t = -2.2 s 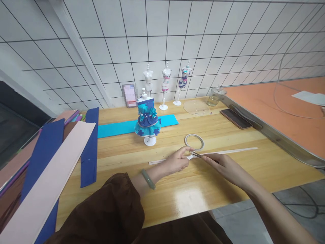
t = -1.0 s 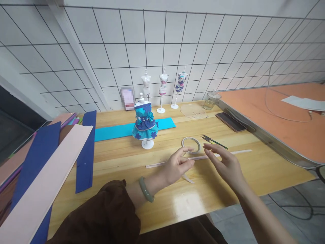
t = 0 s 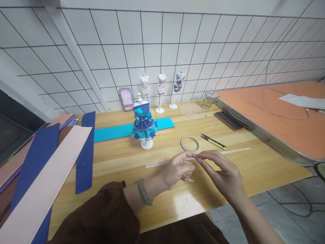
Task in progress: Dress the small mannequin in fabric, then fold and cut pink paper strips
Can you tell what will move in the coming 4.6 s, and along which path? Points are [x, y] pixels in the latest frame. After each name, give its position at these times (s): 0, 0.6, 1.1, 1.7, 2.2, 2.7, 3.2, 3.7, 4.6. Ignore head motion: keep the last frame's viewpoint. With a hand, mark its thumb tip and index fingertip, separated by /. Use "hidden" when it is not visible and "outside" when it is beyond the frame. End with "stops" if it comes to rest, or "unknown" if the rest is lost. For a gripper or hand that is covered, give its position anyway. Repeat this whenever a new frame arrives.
small piece of double-sided tape: [196, 157] [196, 157] [188, 153] [183, 147] [184, 150] [185, 151] [191, 152] [188, 150] [185, 149]
left hand: [196, 169]/[200, 159] [194, 162]/[198, 160] [189, 151]/[189, 162] [184, 145]/[180, 159] [182, 143]/[189, 158] [183, 144]/[189, 158] [184, 145]/[192, 155] [182, 143]/[193, 152] [182, 140]/[191, 150]
right hand: [201, 161]/[198, 158] [201, 160]/[198, 159] [195, 161]/[189, 152] [190, 155]/[183, 148] [190, 155]/[188, 150] [189, 155]/[187, 151] [197, 151]/[199, 145] [193, 149]/[194, 141] [189, 147]/[188, 137]

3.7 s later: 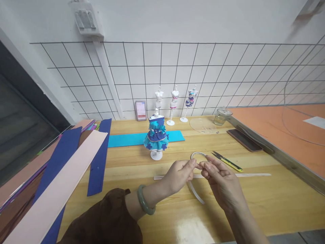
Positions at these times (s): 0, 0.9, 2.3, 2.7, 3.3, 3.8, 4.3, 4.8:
small piece of double-sided tape: [200, 166] [197, 165] [186, 152] [167, 126] [163, 122] stops
left hand: [195, 159]/[205, 169] [195, 156]/[203, 166] [184, 151]/[185, 165] [151, 124]/[152, 114] [151, 127]/[155, 116] stops
right hand: [206, 166]/[206, 157] [201, 163]/[200, 153] [188, 156]/[186, 155] [170, 129]/[166, 130] [167, 130]/[161, 122] stops

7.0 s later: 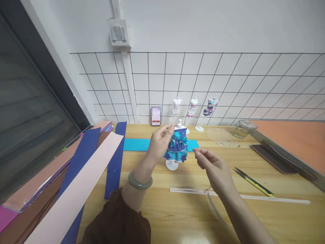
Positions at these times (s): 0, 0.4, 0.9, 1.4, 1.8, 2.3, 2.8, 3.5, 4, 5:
small piece of double-sided tape: [194, 150] [203, 159] [201, 164] [202, 165] [199, 152] [188, 135] [188, 134] [187, 135] stops
left hand: [175, 126]/[178, 126] [188, 133]/[205, 145] [196, 142]/[212, 155] [206, 147]/[217, 154] [176, 132]/[177, 127] [178, 135]/[184, 130] [181, 136]/[186, 130] stops
right hand: [195, 151]/[193, 153] [207, 167]/[204, 162] [210, 172]/[204, 165] [205, 171]/[202, 169] [202, 156]/[201, 158] [191, 139]/[189, 139] [190, 138]/[188, 136] [189, 140]/[187, 136] stops

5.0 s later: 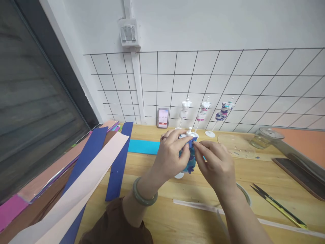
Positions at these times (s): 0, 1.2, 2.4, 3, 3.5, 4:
right hand: [197, 150]/[194, 144] [198, 148]/[196, 145] [197, 150]/[193, 145] [202, 146]/[202, 143] [196, 144]/[200, 143] [197, 143]/[201, 143]

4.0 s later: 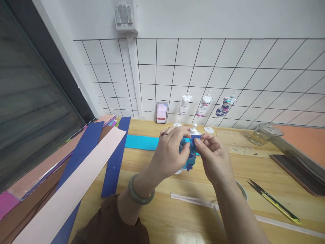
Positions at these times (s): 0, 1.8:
left hand: [186, 144]/[193, 139] [191, 152]/[190, 130]
right hand: [197, 140]/[202, 139] outside

